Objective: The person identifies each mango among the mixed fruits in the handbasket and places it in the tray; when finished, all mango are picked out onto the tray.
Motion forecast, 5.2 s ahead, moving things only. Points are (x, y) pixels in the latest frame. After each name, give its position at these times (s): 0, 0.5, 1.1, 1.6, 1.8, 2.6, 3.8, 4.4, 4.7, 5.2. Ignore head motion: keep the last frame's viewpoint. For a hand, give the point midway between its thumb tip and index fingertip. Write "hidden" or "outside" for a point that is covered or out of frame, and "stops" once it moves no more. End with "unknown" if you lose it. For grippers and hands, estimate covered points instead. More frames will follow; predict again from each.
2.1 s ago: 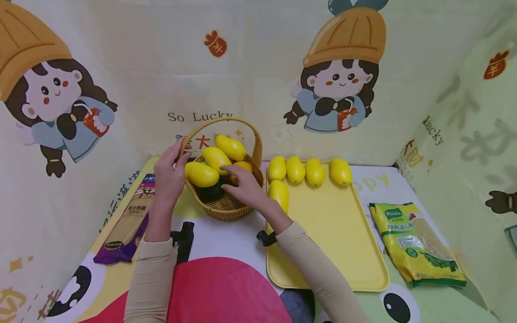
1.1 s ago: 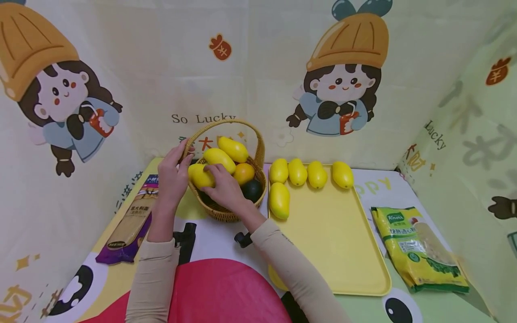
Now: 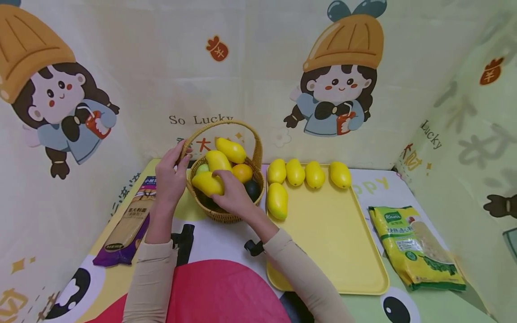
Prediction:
yellow mango: (208, 183) (226, 189) (248, 187) (267, 185) (274, 187) (299, 191) (298, 200) stops
right hand: (210, 185) (226, 191) (250, 190) (270, 189) (277, 190) (304, 192) (302, 198) (287, 192) (273, 187) (250, 185)

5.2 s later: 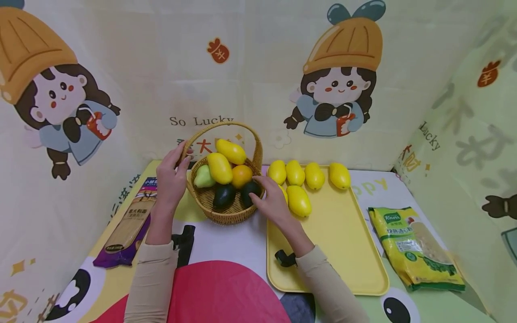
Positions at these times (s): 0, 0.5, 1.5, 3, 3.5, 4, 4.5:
yellow mango: (219, 168) (219, 168) (216, 167) (225, 173) (236, 177) (250, 179) (266, 185)
right hand: (250, 186) (234, 178) (217, 166) (228, 174) (239, 178) (253, 181) (270, 187)

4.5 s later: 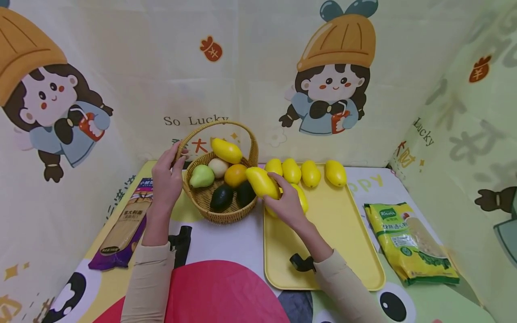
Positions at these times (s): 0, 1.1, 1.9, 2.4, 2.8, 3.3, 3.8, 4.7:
yellow mango: (262, 184) (316, 185) (316, 199) stops
right hand: (265, 186) (321, 187) (322, 199) (320, 196) (319, 189) (291, 180) (260, 171) (231, 155)

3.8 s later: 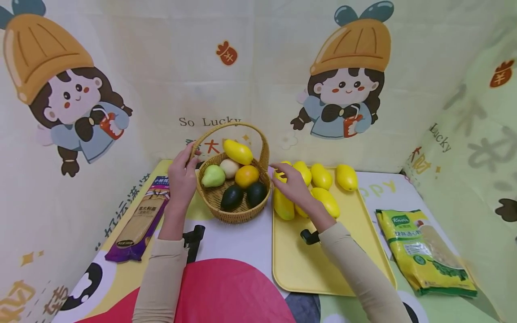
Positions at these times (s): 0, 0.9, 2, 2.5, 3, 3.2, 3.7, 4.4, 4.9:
yellow mango: (238, 152) (236, 152) (235, 152) (239, 157) (245, 164) (250, 166) (264, 172) (287, 180) (316, 186)
right hand: (271, 172) (243, 156) (236, 155) (239, 158) (244, 164) (249, 167) (262, 173) (288, 183) (318, 188)

